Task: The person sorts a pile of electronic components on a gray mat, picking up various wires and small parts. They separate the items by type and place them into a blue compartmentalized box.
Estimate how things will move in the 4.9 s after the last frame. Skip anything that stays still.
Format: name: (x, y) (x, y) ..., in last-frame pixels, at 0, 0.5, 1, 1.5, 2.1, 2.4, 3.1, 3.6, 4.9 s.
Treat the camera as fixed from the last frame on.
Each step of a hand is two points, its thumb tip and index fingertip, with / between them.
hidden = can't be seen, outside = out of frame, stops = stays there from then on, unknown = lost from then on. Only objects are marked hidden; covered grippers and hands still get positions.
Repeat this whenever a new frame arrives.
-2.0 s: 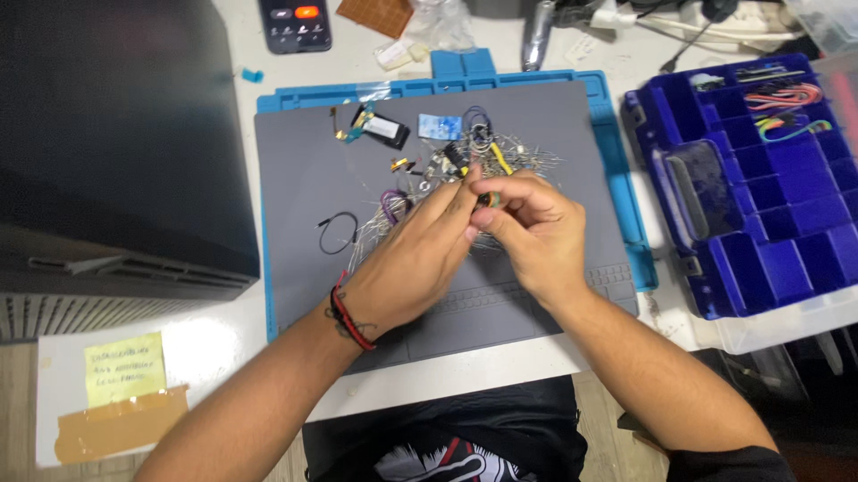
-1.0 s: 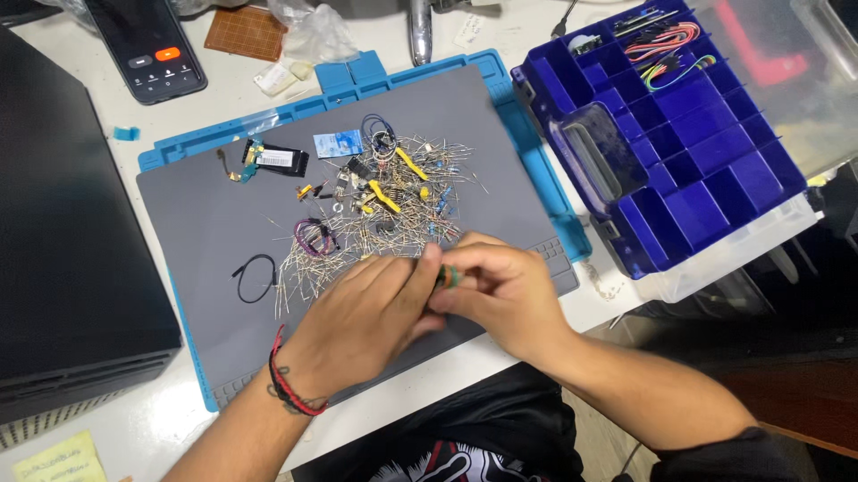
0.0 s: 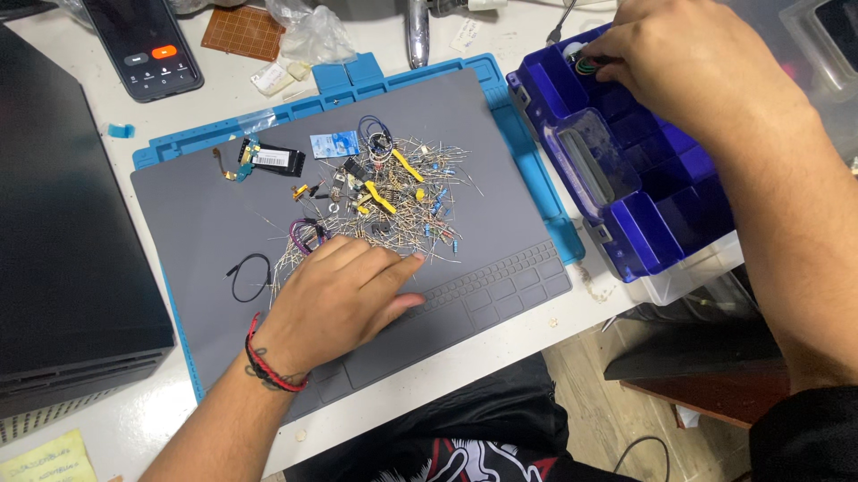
red, green and black wire coil: (585, 64) (586, 72) (587, 80) (593, 79) (583, 83) stops
blue and white wire coil: (375, 138) (375, 138) (375, 138) (375, 138) (375, 138) (368, 137) (397, 156) (357, 206) (345, 213)
left hand: (423, 301)/(415, 264) (418, 296)/(408, 261) (395, 262)/(381, 246) (304, 204)/(300, 208) (278, 199)/(281, 205) (282, 199)/(281, 213) (302, 209)/(283, 168) (337, 212)/(348, 203) (352, 222)/(357, 238)
right hand: (605, 72)/(597, 56) (610, 77)/(588, 65) (590, 90)/(603, 88) (600, 89)/(596, 77) (400, 168)/(402, 130) (371, 162)/(380, 136) (392, 148)/(400, 142) (369, 186)/(361, 172) (355, 243)/(341, 179)

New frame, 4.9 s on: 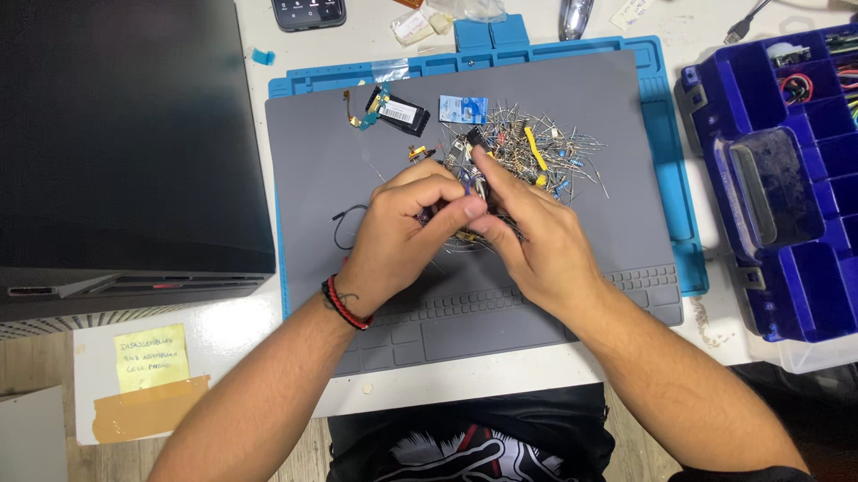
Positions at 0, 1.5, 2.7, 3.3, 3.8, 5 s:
blue and white wire coil: (472, 186) (365, 108) (455, 177) (474, 170) (506, 135) (505, 137)
purple wire coil: hidden (407, 199) (463, 174) (476, 166) (508, 133) (512, 132)
left hand: (479, 198)/(477, 215) (379, 125)/(368, 84) (471, 205)/(465, 145) (480, 207)/(468, 138) (405, 178)/(402, 174) (405, 185)/(398, 184)
right hand: (472, 220)/(477, 149) (427, 205)/(422, 200) (473, 184)/(457, 184) (471, 183)/(468, 176) (516, 140)/(522, 145) (513, 141)/(521, 146)

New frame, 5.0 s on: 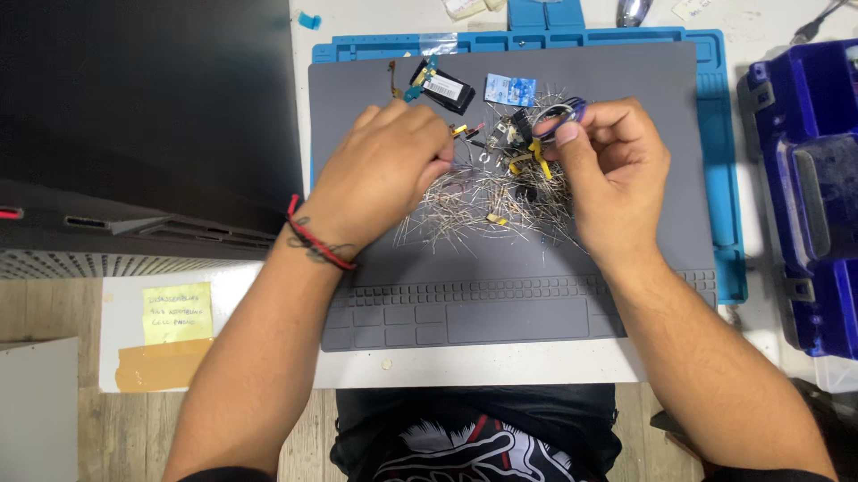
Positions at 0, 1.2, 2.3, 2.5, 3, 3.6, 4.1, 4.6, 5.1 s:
blue and white wire coil: (556, 118) (514, 157) (426, 90) (435, 90) (494, 133) (498, 142) (514, 134) (501, 139) (515, 148)
purple wire coil: (564, 114) (514, 156) (435, 93) (447, 95) (492, 136) (500, 145) (513, 138) (502, 141) (517, 149)
brown wire coil: hidden hidden (464, 189) (488, 161) (506, 145) (501, 154) (511, 147) (499, 149) (507, 152)
left hand: (443, 163)/(436, 160) (508, 176)/(500, 139) (431, 94)/(402, 77) (445, 102)/(419, 82) (498, 156)/(482, 115) (493, 156)/(486, 124) (497, 144)/(499, 117) (487, 145)/(497, 126) (486, 162)/(509, 125)
right hand: (564, 124)/(572, 129) (499, 170)/(528, 168) (469, 194)/(472, 180) (492, 167)/(500, 144) (504, 158)/(515, 134) (501, 176)/(507, 123) (511, 156)/(521, 127) (500, 161)/(506, 130) (501, 173)/(510, 155)

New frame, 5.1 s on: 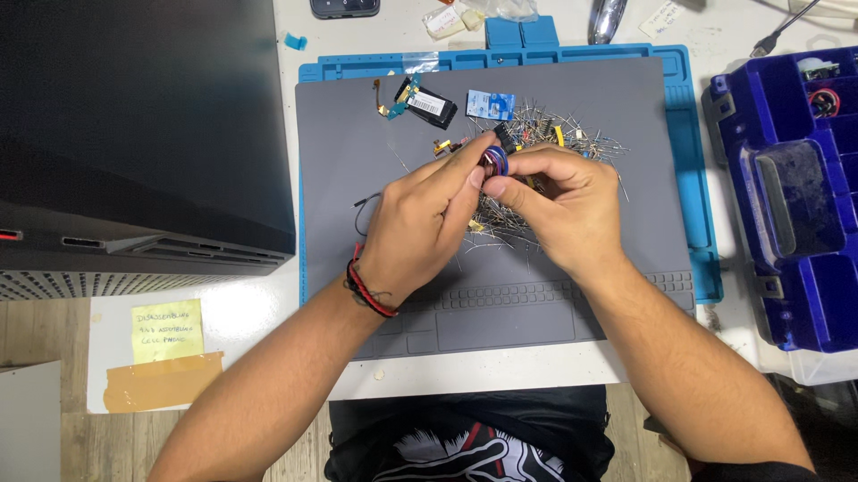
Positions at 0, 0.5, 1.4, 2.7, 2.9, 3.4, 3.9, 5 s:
blue and white wire coil: (496, 159) (506, 153) (854, 90) hidden hidden (822, 100) stops
purple wire coil: (499, 161) (508, 154) (854, 93) hidden hidden hidden hidden hidden
brown wire coil: (489, 163) (500, 157) (848, 97) hidden hidden hidden hidden hidden
left hand: (469, 173)/(490, 138) (485, 189)/(499, 126) (518, 224)/(534, 207) (453, 158)/(460, 143) (422, 132)/(429, 118) (373, 109)/(375, 90) (322, 93)/(314, 71) (457, 180)/(446, 182)
right hand: (484, 183)/(492, 166) (480, 178)/(487, 161) (839, 108)/outside (825, 101)/(810, 97) (826, 110)/(810, 103) outside unknown

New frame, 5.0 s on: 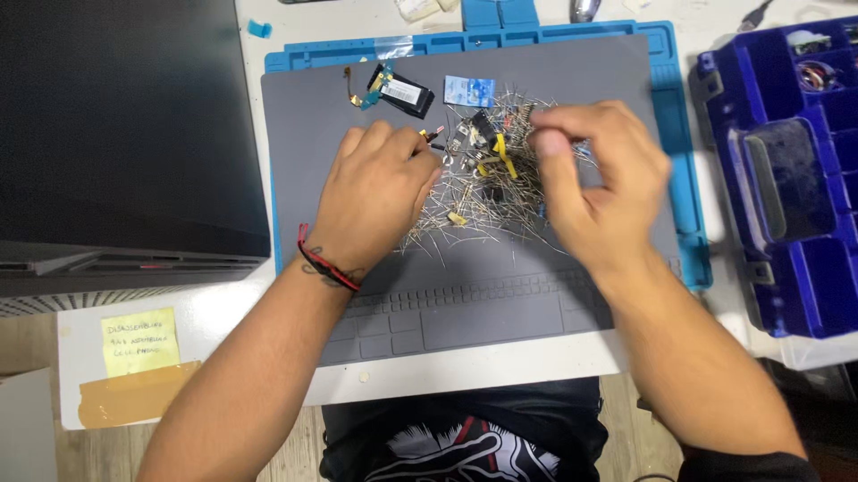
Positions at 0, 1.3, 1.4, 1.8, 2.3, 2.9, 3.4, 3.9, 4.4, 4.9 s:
gray wire coil: hidden (431, 138) (428, 138) (451, 137) (493, 174) (459, 165) (552, 218) (842, 56) (836, 61) (829, 67)
left hand: (438, 170)/(426, 173) (409, 129)/(415, 137) (410, 128)/(417, 133) (440, 146)/(440, 121) (474, 177)/(472, 155) (468, 178)/(466, 139) (493, 234)/(482, 193) (461, 164)/(443, 163) (436, 142)/(427, 142) (383, 124)/(394, 85)
right hand: (552, 132)/(538, 130) (542, 121)/(541, 113) (528, 129)/(527, 121) (478, 182)/(493, 135) (478, 185)/(481, 154) (466, 178)/(467, 148) (576, 219)/(569, 195) (827, 77)/(850, 27) (827, 84)/(809, 60) (616, 323)/(611, 280)

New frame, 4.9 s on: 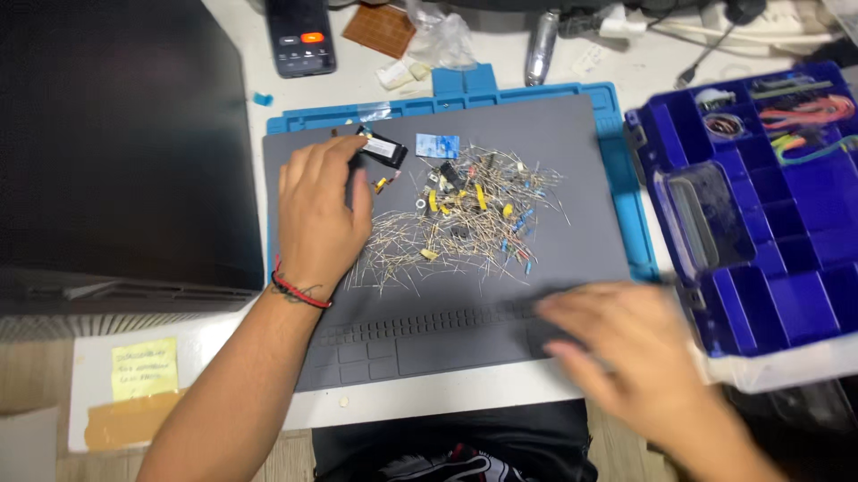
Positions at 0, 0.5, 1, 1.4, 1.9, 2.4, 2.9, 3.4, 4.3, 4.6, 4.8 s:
small blue packet: (437, 146) (437, 146) (437, 146) (437, 146) (437, 146) (463, 149) (444, 215) (444, 217) (750, 155) (738, 158) (741, 156)
black module with barcode label and flex cable: (381, 147) (381, 147) (380, 146) (386, 153) (395, 162) stops
left hand: (358, 176)/(367, 145) (368, 170)/(372, 127) (362, 169)/(374, 148) (367, 172)/(372, 145) (367, 170)/(369, 153) (388, 180)/(388, 156) (439, 225)/(436, 216) (436, 221)/(438, 216) (429, 212)/(423, 208) (422, 207)/(419, 203) (415, 200)/(411, 198)
right hand: (560, 346)/(553, 307) (521, 337)/(514, 326) (553, 298)/(546, 297) (553, 290)/(542, 292) (473, 169)/(477, 152) (454, 155)/(460, 147) (448, 209)/(447, 207) (446, 217)/(443, 202) (771, 139)/(769, 142) (789, 159)/(759, 148) (800, 160)/(763, 139)

